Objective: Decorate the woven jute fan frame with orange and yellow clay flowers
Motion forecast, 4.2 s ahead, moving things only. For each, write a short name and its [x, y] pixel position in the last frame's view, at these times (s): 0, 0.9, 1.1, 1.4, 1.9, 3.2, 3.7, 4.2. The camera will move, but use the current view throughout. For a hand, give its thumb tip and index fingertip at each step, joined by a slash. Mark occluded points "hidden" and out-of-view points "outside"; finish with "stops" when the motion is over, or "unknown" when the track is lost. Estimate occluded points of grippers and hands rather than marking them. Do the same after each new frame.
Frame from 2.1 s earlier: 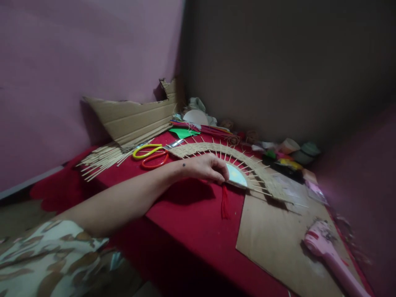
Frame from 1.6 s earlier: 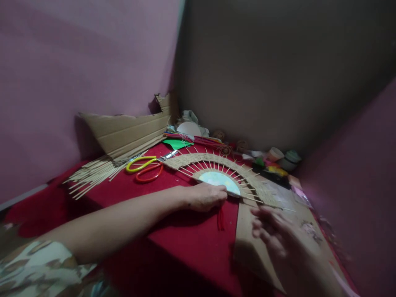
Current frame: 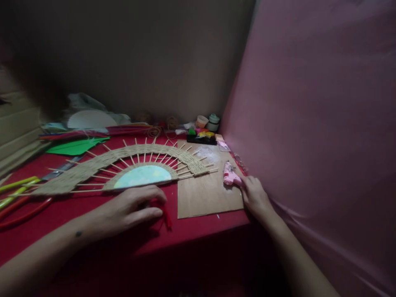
pink hot glue gun: [235, 178] [239, 179] [239, 180] [239, 180] [241, 184] stops
red tassel with bead: [167, 218] [182, 212] [182, 213] [181, 214] [163, 224] stops
left hand: [166, 209]/[170, 205] [189, 193]/[190, 184] [190, 195]/[189, 185] [186, 199]/[187, 189] [118, 197]/[128, 194] [41, 188]/[37, 188] [32, 196]/[36, 184] unknown
right hand: [242, 185]/[236, 177] [249, 188]/[242, 180] [250, 190]/[244, 180] [250, 190]/[244, 183] [200, 181]/[192, 175] [185, 173]/[177, 171] [182, 177]/[176, 175] [182, 178]/[176, 174]

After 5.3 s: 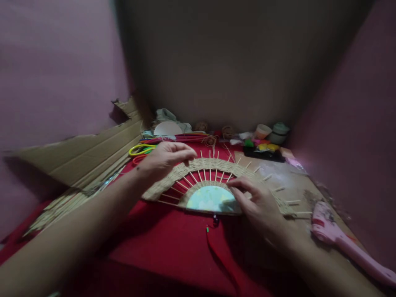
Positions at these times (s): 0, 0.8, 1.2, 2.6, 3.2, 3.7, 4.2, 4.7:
left hand: [185, 149]/[186, 153] [235, 194]/[226, 197] [234, 199]/[226, 203] [234, 201]/[230, 209] [229, 197]/[230, 208] [229, 198]/[231, 212] [232, 203]/[233, 214] [233, 203]/[233, 216]
right hand: [238, 189]/[231, 189] [237, 196]/[234, 199] [237, 200]/[236, 206] [244, 196]/[241, 200] [239, 195]/[236, 193] [232, 198]/[230, 198] [235, 200]/[232, 203] [238, 199]/[236, 202]

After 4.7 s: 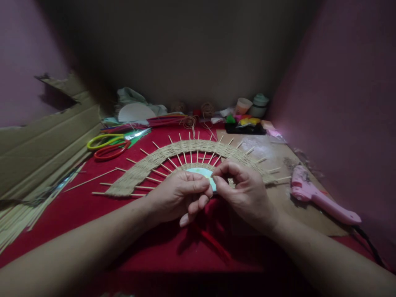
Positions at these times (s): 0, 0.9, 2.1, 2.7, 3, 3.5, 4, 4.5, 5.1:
clear bag of pink clay: [275, 134] [275, 134] [275, 134] [275, 134] [275, 134] [268, 127] [198, 144] [185, 164] [189, 170]
left hand: [211, 183]/[211, 196] [202, 183]/[209, 184] unknown
right hand: [215, 177]/[214, 181] [206, 184]/[210, 188] [219, 160]/[217, 163] [209, 170]/[207, 177] [233, 137]/[231, 145] [262, 133]/[265, 129] [216, 145]/[222, 154] [188, 168]/[197, 179] [199, 176]/[200, 187]

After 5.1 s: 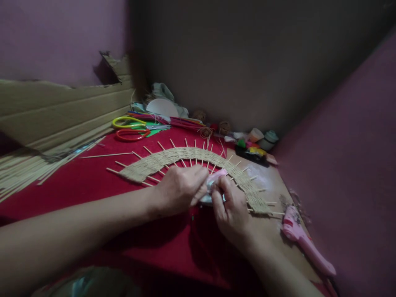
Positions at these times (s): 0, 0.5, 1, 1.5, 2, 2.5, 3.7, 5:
clear bag of pink clay: [214, 179] [212, 174] [212, 176] [215, 182] [215, 183] [213, 181] [223, 178] [218, 200]
left hand: [207, 181]/[203, 186] [205, 175]/[202, 182] [202, 173]/[201, 176] [208, 182]/[212, 186] [211, 179]/[213, 183] [202, 182]/[217, 188] [210, 177]/[207, 176] [213, 187]/[203, 193]
right hand: [216, 187]/[215, 197] [208, 184]/[220, 156] [217, 185]/[217, 161] [217, 187]/[222, 157] [214, 188]/[213, 164] [217, 186]/[214, 166] [217, 179]/[217, 185] [221, 180]/[220, 187]

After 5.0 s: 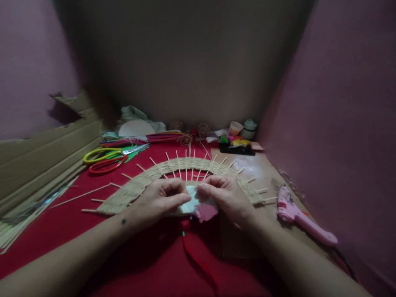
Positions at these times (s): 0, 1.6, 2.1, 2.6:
clear bag of pink clay: [202, 207] [254, 152] stops
left hand: [192, 197]/[184, 205] [191, 212]/[189, 225] stops
right hand: [197, 187]/[199, 194] [250, 139]/[252, 136] [247, 146]/[249, 144] unknown

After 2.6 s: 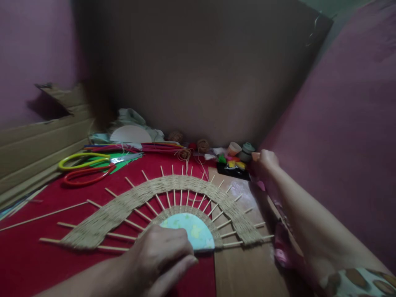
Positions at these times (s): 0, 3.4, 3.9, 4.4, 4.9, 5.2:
bag of orange clay: hidden hidden hidden [249, 146] [204, 216] [200, 220]
left hand: [188, 258]/[186, 275] [185, 230]/[190, 236] [185, 231]/[189, 238] [185, 223]/[189, 224] [191, 221]/[188, 212] [188, 216]/[180, 226]

